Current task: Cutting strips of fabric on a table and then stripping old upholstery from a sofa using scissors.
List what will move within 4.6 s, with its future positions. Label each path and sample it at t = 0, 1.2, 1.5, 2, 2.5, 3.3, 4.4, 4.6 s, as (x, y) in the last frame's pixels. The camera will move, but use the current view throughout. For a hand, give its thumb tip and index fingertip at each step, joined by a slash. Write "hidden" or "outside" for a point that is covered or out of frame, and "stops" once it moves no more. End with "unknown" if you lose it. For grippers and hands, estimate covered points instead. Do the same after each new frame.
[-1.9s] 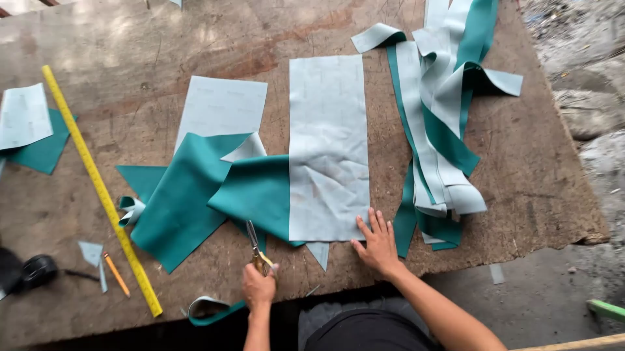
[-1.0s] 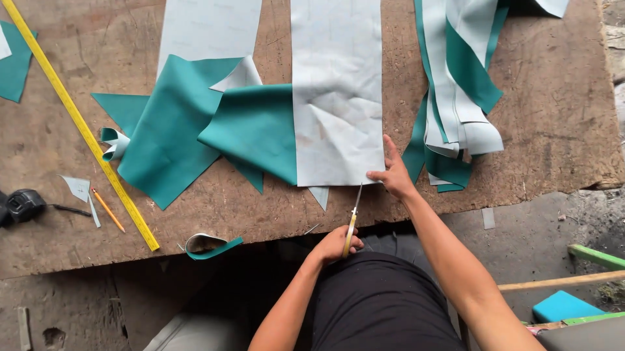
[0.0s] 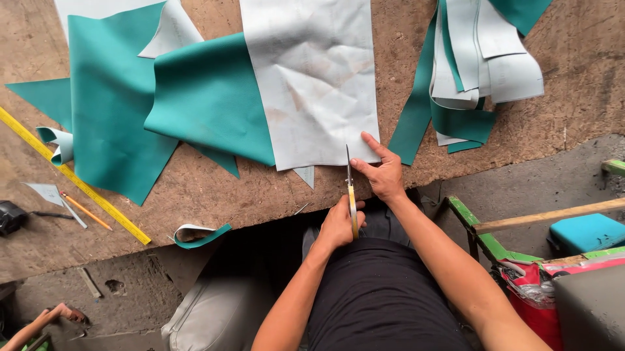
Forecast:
gold-handled scissors: (351, 190) (352, 185) (352, 179) (351, 167) (350, 158) (351, 147) (356, 127) (351, 134)
light grey fabric panel: (312, 68) (318, 66) (318, 58) (316, 42) (316, 39) (329, 43) (339, 51) (337, 52)
left hand: (361, 218)/(358, 203) (364, 211)/(359, 199) (364, 207)/(360, 199) (365, 200)/(363, 198) (362, 189)/(361, 186) (360, 179)/(359, 177) (362, 159)/(361, 164) (360, 165)/(360, 163)
right hand: (351, 162)/(366, 133) (362, 167)/(371, 147) (365, 171)/(374, 148) (364, 172)/(375, 149) (363, 179)/(372, 157) (365, 192)/(370, 169) (367, 203)/(382, 162) (374, 182)/(400, 147)

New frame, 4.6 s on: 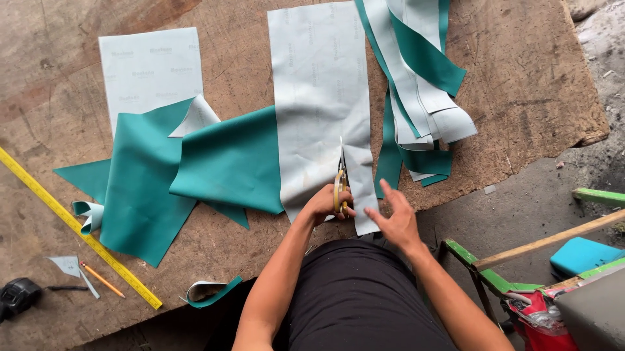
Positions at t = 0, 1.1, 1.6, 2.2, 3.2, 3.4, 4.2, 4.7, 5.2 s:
gold-handled scissors: (341, 175) (346, 179) (348, 170) (345, 163) (346, 158) (348, 163) (346, 171) (279, 145) (312, 199)
light grey fabric panel: (322, 115) (323, 112) (324, 113) (327, 110) (330, 119) (331, 120) (332, 127) (331, 130) (312, 156)
left hand: (353, 200)/(352, 199) (357, 203)/(355, 199) (357, 192)/(355, 190) (357, 186)/(355, 186) (353, 180)/(352, 179) (354, 186)/(353, 183) (357, 190)/(353, 187) (287, 166)/(279, 150) (316, 222)/(300, 209)
right hand: (366, 211)/(382, 180) (353, 164)/(356, 133) (353, 169)/(356, 134) (352, 151)/(356, 120) (353, 150)/(359, 122) (355, 151)/(362, 123) (363, 142)/(372, 113) (361, 143)/(362, 111) (343, 160)/(338, 139)

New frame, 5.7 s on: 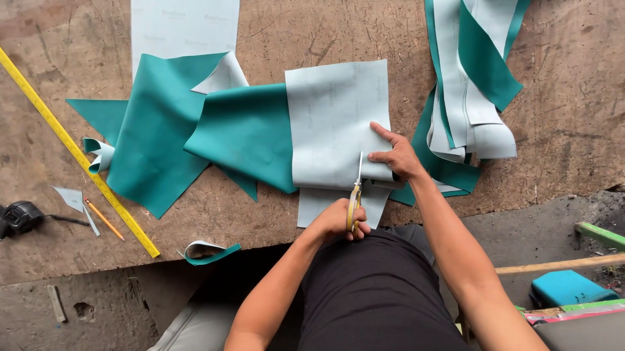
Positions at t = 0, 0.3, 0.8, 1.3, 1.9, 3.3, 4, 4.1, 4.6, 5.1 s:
gold-handled scissors: (356, 192) (361, 181) (363, 173) (366, 164) (367, 162) (373, 147) (378, 146) (378, 144) (381, 151) (381, 165)
light grey fabric panel: (340, 146) (340, 146) (341, 148) (344, 151) (345, 155) (346, 156) (348, 155) (348, 153) (352, 155) (357, 147)
left hand: (365, 220)/(366, 222) (371, 206)/(366, 204) (371, 201)/(369, 194) (374, 194)/(370, 186) (377, 189)/(375, 181) (380, 174)/(377, 174) (384, 172)/(382, 164) (384, 170)/(384, 162) (384, 179)/(384, 169) (383, 194)/(388, 176)
right hand: (365, 158)/(370, 124) (364, 163)/(369, 125) (369, 166)/(376, 127) (369, 152)/(377, 119) (375, 135)/(384, 106) (380, 130)/(391, 96) (402, 109)/(411, 75) (400, 106)/(404, 71) (408, 108)/(387, 85) (412, 116)/(382, 94)

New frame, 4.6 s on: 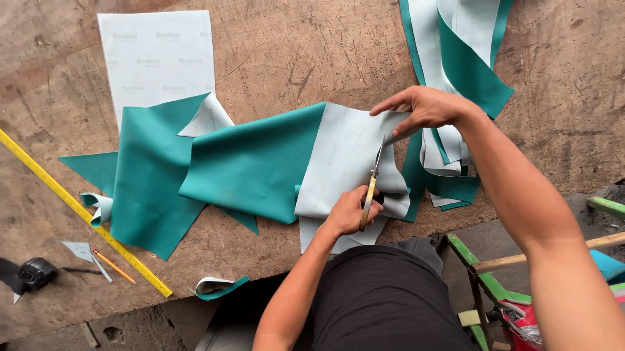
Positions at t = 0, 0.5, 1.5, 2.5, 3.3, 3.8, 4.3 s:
gold-handled scissors: (373, 180) (374, 200) (366, 228) (367, 237) (308, 245) (321, 236) (322, 238)
light grey fabric panel: (347, 174) (350, 169) (339, 178) (335, 176) (326, 198) stops
left hand: (378, 210)/(379, 196) (378, 231)/(382, 209) (370, 262)/(375, 238) (371, 266)/(376, 246) (323, 264)/(322, 254) (334, 256)/(329, 256) (346, 245)/(341, 252)
right hand: (394, 141)/(370, 118) (396, 162)/(363, 142) (386, 241)/(346, 216) (390, 248)/(348, 221) (502, 77)/(480, 36) unknown

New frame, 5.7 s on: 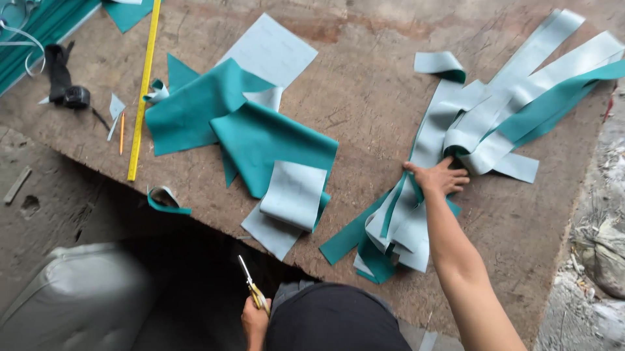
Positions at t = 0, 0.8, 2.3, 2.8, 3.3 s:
gold-handled scissors: (253, 287) (260, 332) (203, 346) (128, 254) (107, 154)
light grey fabric panel: (289, 203) (289, 203) (280, 110) (276, 128) (341, 229)
pile of teal and grey strips: (451, 156) (425, 181) hidden outside outside
folded teal fabric piece: (269, 148) (269, 148) (269, 148) (272, 166) (307, 224)
left hand: (269, 300)/(262, 297) (269, 341)/outside (211, 339)/(215, 347) (131, 253)/(133, 262) (112, 162)/(97, 157)
right hand: (404, 162)/(450, 162) (428, 179)/(461, 173) (280, 126)/(295, 122) (287, 155)/(297, 142) (315, 249)/(331, 261)

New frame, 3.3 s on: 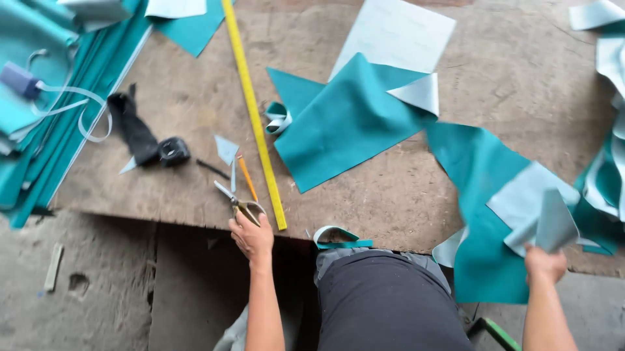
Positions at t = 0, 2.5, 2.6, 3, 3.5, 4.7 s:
light grey fabric panel: (535, 210) hidden (514, 164) (396, 120) hidden (448, 131)
folded teal fabric piece: (485, 214) hidden (456, 213) (420, 119) (406, 98) (436, 142)
bunch of teal and grey offcuts: (353, 109) (410, 71) (403, 68) (271, 21) (264, 14) hidden
left hand: (262, 213)/(241, 211) (363, 55)/(361, 58) (369, 56)/(365, 52) (219, 32)/(209, 31) (207, 25)/(201, 22) (438, 190)/(444, 179)

